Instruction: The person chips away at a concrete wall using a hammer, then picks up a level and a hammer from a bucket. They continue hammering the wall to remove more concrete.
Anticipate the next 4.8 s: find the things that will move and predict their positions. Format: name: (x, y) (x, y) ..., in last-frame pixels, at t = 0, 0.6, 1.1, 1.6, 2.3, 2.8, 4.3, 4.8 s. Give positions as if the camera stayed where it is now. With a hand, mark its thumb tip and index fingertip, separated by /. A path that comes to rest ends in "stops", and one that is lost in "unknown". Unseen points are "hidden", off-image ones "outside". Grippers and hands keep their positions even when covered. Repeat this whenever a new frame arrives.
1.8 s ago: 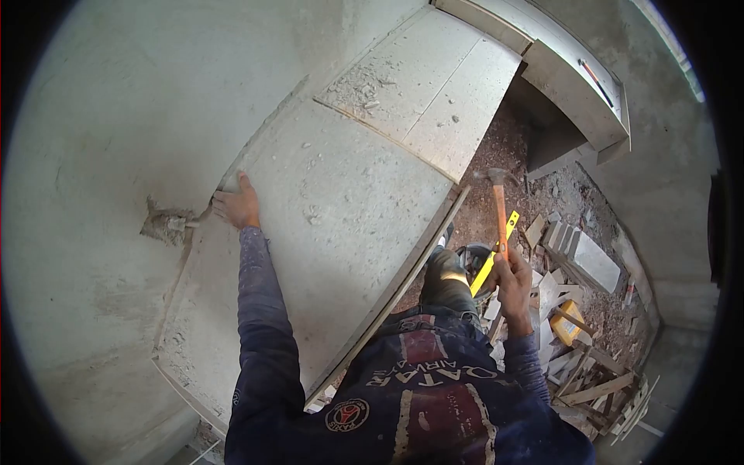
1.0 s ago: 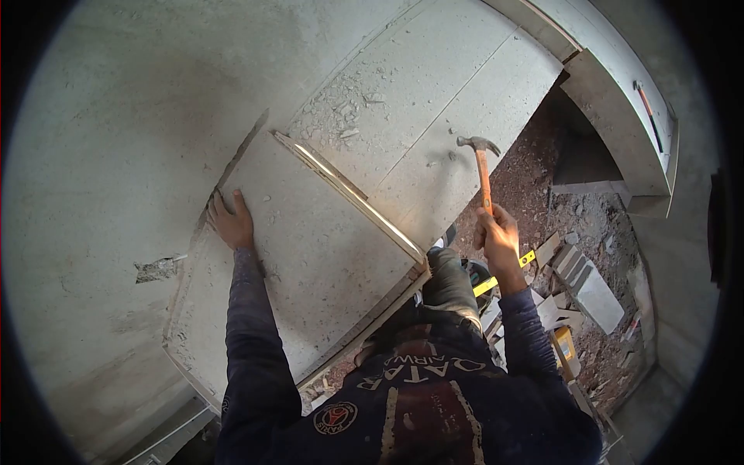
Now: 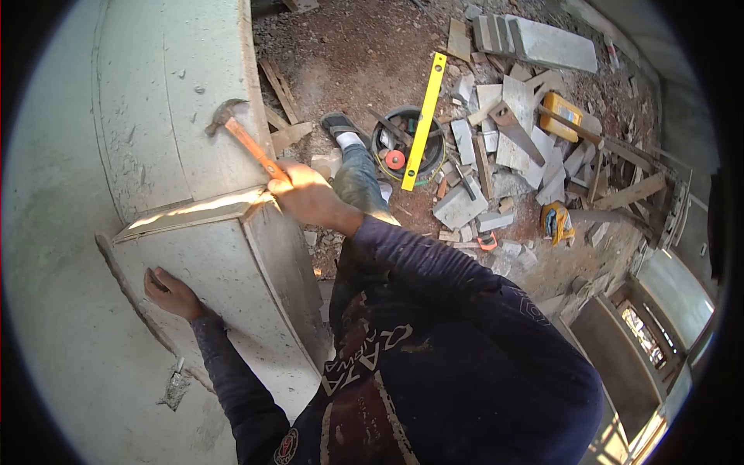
claw hammer with orange wooden handle: (252, 146) (243, 144) outside outside (110, 12) (110, 14) outside hidden
right hand: (270, 192)/(274, 178) (265, 167)/(279, 177) (149, 5)/(152, 14) (112, 14)/(115, 18) (104, 27)/(109, 33) (104, 29)/(109, 35) outside/(121, 5) outside

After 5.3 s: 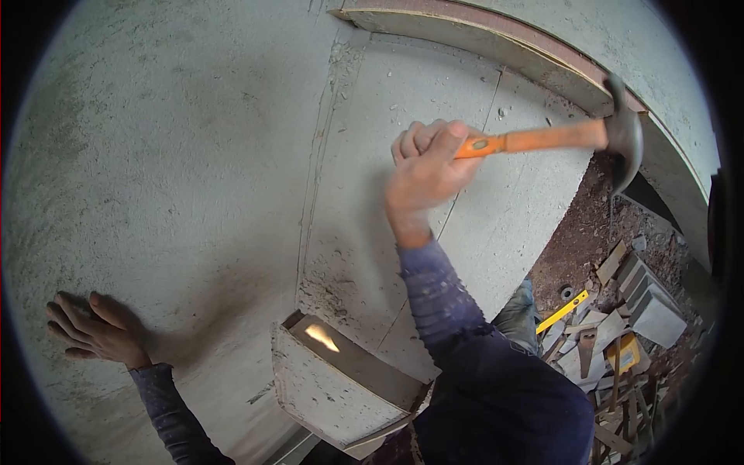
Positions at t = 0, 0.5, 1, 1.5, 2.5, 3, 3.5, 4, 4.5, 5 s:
claw hammer with orange wooden handle: (544, 138) (430, 113) (346, 129) (349, 136) (398, 127) (400, 278) (503, 257) (610, 179) (502, 157) (388, 232)
right hand: (430, 127)/(418, 137) (400, 134)/(394, 141) (362, 155)/(368, 163) (345, 172)/(354, 179) (368, 171)/(371, 180) (420, 308)/(435, 313) (543, 286)/(555, 267) (646, 205)/(651, 191) (557, 182)/(558, 167) (386, 191)/(374, 168)

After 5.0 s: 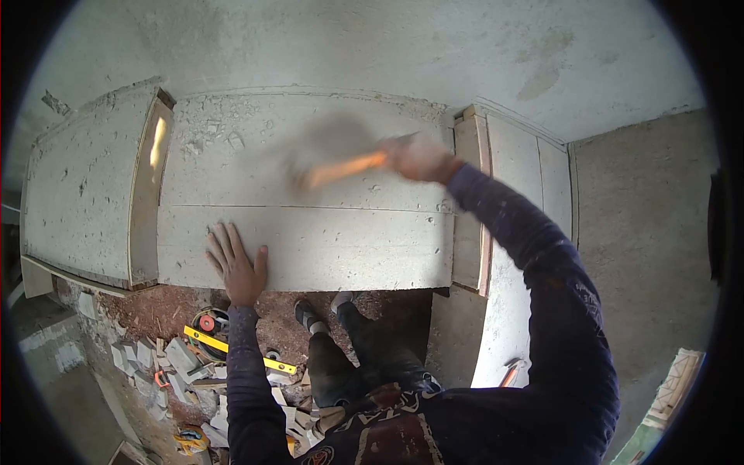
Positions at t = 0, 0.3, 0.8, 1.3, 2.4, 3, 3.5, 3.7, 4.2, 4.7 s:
claw hammer with orange wooden handle: (343, 169) (323, 164) (313, 168) (311, 127) (337, 219) (445, 114) (446, 119) (377, 158) (385, 167) (371, 197)
right hand: (385, 162)/(394, 150) (372, 167)/(385, 157) (358, 168)/(381, 163) (342, 143)/(368, 137) (367, 187)/(382, 171) (467, 137)/(475, 129) (464, 129)/(474, 122) (420, 160)/(436, 151) (431, 160)/(438, 149) (420, 207)/(432, 203)

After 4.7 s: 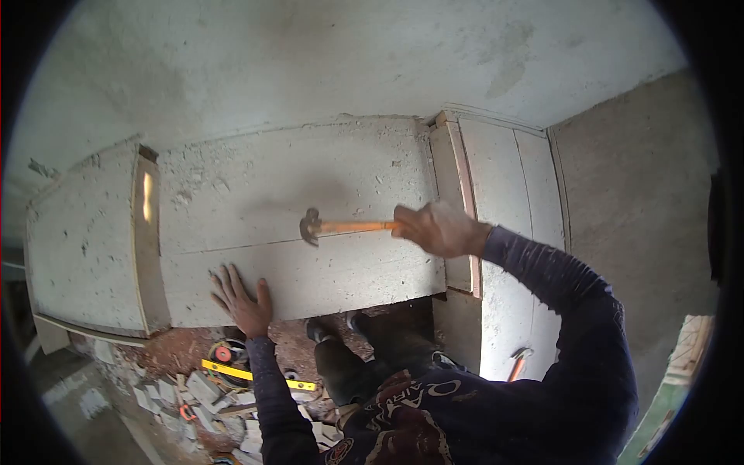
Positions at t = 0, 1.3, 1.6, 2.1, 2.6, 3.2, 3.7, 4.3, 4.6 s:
claw hammer with orange wooden handle: (351, 227) (383, 230) (441, 222) (411, 170) (415, 177) (423, 254) (439, 277) (385, 207) (428, 231)
right hand: (398, 231)/(410, 223) (362, 244)/(349, 246) (421, 219)/(403, 210) (390, 163)/(376, 160) (395, 174)/(380, 167) (404, 213)/(391, 201) (423, 234)/(413, 226) (372, 183)/(363, 180) (401, 232)/(387, 225)

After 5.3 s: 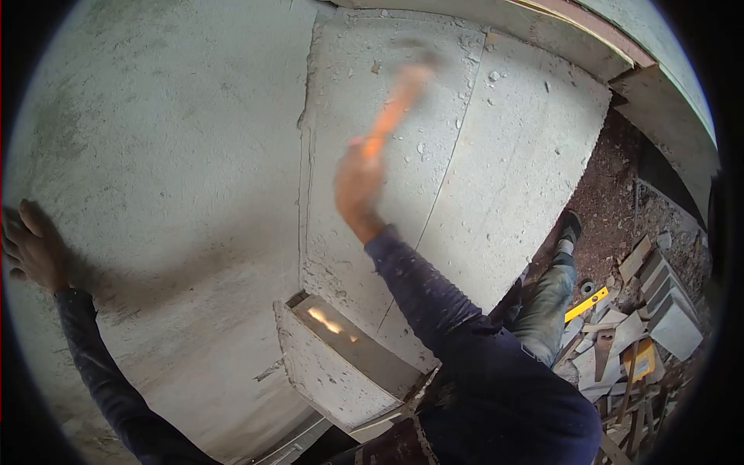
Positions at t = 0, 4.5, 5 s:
claw hammer with orange wooden handle: (393, 110) (324, 212) (334, 216)
right hand: (355, 144)/(354, 150) (327, 235)/(334, 243) (333, 249)/(339, 256)

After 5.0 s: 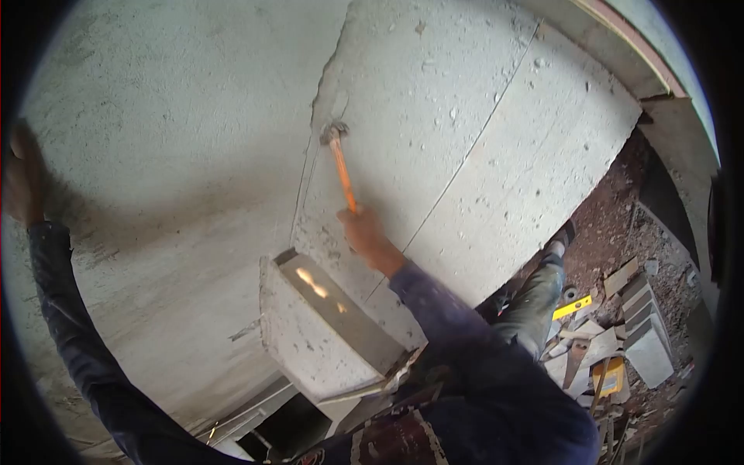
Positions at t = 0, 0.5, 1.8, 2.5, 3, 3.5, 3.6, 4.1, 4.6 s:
claw hammer with orange wooden handle: (343, 172) (338, 172) (617, 100) (341, 196) (330, 204) (457, 195) (460, 193) (457, 210) (457, 210)
right hand: (337, 206)/(341, 214) (332, 211)/(335, 217) (535, 120)/(516, 137) (333, 236)/(338, 231) (326, 246)/(328, 244) (450, 228)/(464, 255) (452, 250)/(479, 256) (367, 34)/outside (333, 143)/(314, 114)

